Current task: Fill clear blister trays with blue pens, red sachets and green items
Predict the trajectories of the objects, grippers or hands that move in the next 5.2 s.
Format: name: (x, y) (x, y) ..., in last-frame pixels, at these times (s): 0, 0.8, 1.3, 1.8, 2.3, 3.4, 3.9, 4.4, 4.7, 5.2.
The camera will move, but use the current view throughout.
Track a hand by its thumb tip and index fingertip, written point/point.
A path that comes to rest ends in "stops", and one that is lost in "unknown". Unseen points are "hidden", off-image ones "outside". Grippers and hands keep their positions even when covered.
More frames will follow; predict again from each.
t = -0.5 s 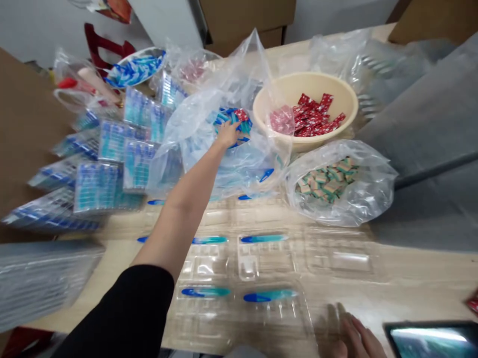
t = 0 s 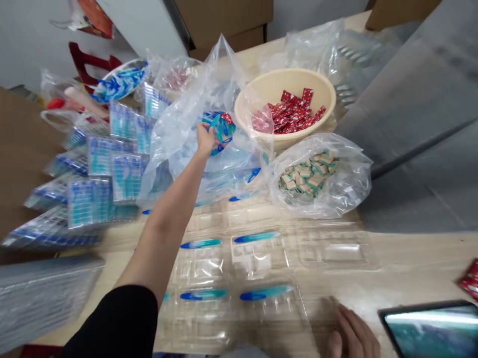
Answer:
blue and teal pen: (209, 127) outside (328, 268) (317, 218) (314, 222) (320, 221) stops
bunch of red sachets: hidden hidden hidden hidden hidden hidden (263, 112) (275, 192) outside outside

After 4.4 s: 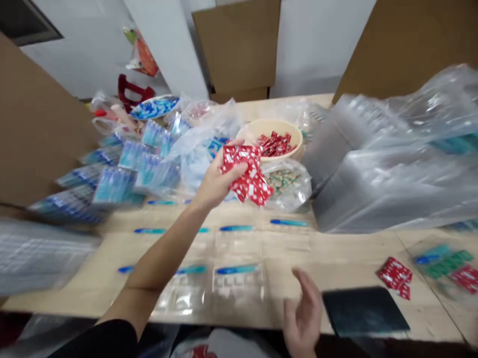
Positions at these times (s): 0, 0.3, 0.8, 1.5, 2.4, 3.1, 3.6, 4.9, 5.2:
bunch of red sachets: (246, 174) (229, 290) outside (206, 343) (175, 339) (178, 342) (171, 337) (228, 293) (229, 302)
red sachet: hidden hidden hidden hidden hidden hidden (130, 249) (142, 250) (142, 250)
red sachet: hidden hidden hidden hidden hidden hidden hidden (189, 263) (187, 244)
left hand: (247, 162)/(244, 142) (221, 286)/(227, 268) (179, 352)/(187, 342) (177, 315)/(184, 299) (166, 320)/(174, 315) (123, 289)/(124, 276) (124, 255)/(133, 251) (173, 261)/(180, 250) (175, 242)/(179, 232)
right hand: (283, 295)/(296, 274) (235, 288)/(229, 260) outside/(195, 337) (201, 341)/(209, 324) (164, 347)/(180, 333) (170, 333)/(184, 330) (165, 326)/(173, 326) (223, 288)/(233, 278) (224, 298)/(233, 288)

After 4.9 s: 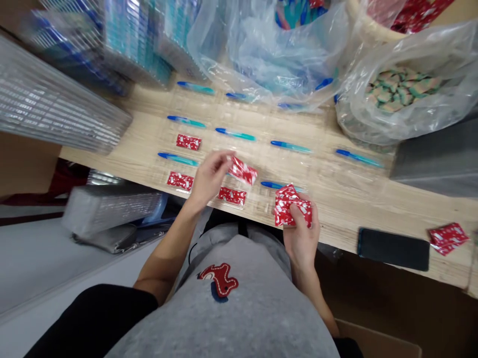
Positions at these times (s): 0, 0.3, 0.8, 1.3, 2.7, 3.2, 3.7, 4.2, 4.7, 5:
bunch of red sachets: (292, 208) (289, 215) (286, 251) (305, 239) hidden hidden hidden hidden hidden hidden
red sachet: (242, 170) (234, 152) (242, 159) stops
red sachet: hidden hidden (271, 218) (288, 214) stops
small bunch of red sachets: hidden hidden hidden hidden hidden (391, 12) outside (340, 233) (358, 251) (351, 244)
left hand: (232, 162)/(238, 154) (225, 145)/(229, 136) (273, 209)/(276, 212) (293, 224)/(292, 222) outside (380, 38)/(380, 32) outside (348, 223)/(348, 222) (369, 190)/(371, 193) (372, 193)/(371, 192)
right hand: (291, 203)/(296, 197) (289, 211)/(291, 205) (284, 242)/(285, 227) (306, 233)/(312, 217) (323, 226)/(335, 216) unknown

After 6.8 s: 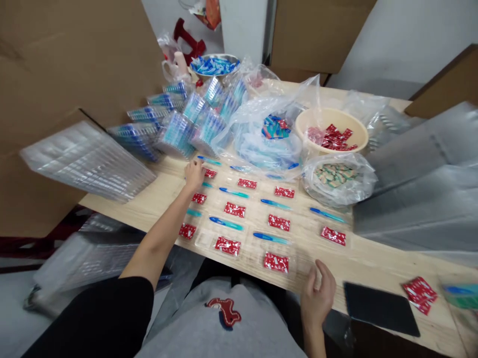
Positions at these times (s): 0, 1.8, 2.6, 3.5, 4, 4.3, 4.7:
small green and tan packet: hidden hidden (348, 178) (345, 198) (363, 242) (359, 235) (414, 207)
right hand: (312, 269)/(314, 261) (306, 273)/(304, 263) (308, 274)/(304, 264) (351, 235)/(342, 226) (368, 251)/(371, 247) (366, 240)/(364, 237) (419, 211)/(418, 215)

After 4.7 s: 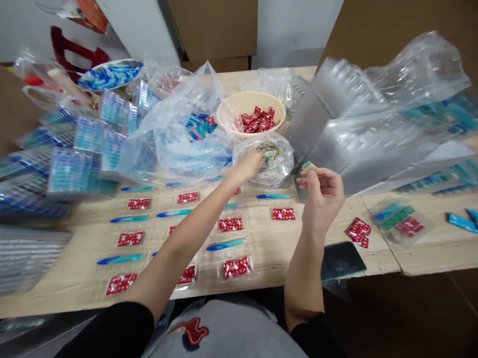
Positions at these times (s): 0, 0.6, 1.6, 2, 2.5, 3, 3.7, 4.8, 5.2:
small green and tan packet: (308, 167) (283, 159) (274, 158) (273, 157) (281, 166) (298, 157) (292, 159) (270, 189) (259, 212)
small green and tan packet: hidden (274, 158) (270, 157) (271, 157) (279, 167) hidden hidden hidden hidden
small green and tan packet: hidden hidden hidden hidden hidden hidden (262, 159) (269, 186) hidden
left hand: (263, 164)/(265, 165) (271, 159)/(270, 159) (267, 153)/(267, 153) (271, 158)/(269, 156) (274, 175)/(280, 166) (261, 164)/(263, 167) (261, 161)/(266, 161) (264, 185)/(268, 177) (252, 214)/(260, 211)
right hand: (311, 170)/(314, 173) (285, 158)/(285, 161) (281, 159)/(279, 158) (278, 158)/(275, 158) (280, 167)/(279, 157) (294, 159)/(298, 157) (290, 162)/(293, 157) (271, 192)/(269, 187) (261, 214)/(257, 213)

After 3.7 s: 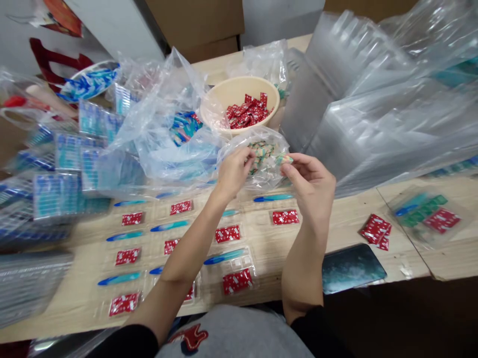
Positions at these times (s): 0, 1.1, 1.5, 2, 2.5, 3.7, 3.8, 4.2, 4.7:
small green and tan packet: (285, 159) (261, 199) (257, 218) (258, 215) (262, 219) stops
small green and tan packet: (253, 159) (258, 196) hidden hidden hidden hidden hidden hidden hidden
small green and tan packet: hidden hidden hidden hidden hidden (264, 153) (258, 155) (253, 161) (254, 159)
left hand: (252, 161)/(258, 160) (252, 196)/(256, 186) (249, 222)/(258, 216) (250, 222)/(258, 216) (262, 158)/(269, 157) (257, 166)/(261, 167) (256, 165)/(259, 164) (254, 155)/(247, 157) (250, 156)/(250, 154)
right hand: (281, 164)/(285, 157) (262, 203)/(260, 196) (259, 219)/(255, 219) (263, 218)/(260, 217) (264, 221)/(262, 217) (290, 232)/(283, 226) (289, 226)/(282, 221) (253, 168)/(255, 156) (253, 160)/(258, 154)

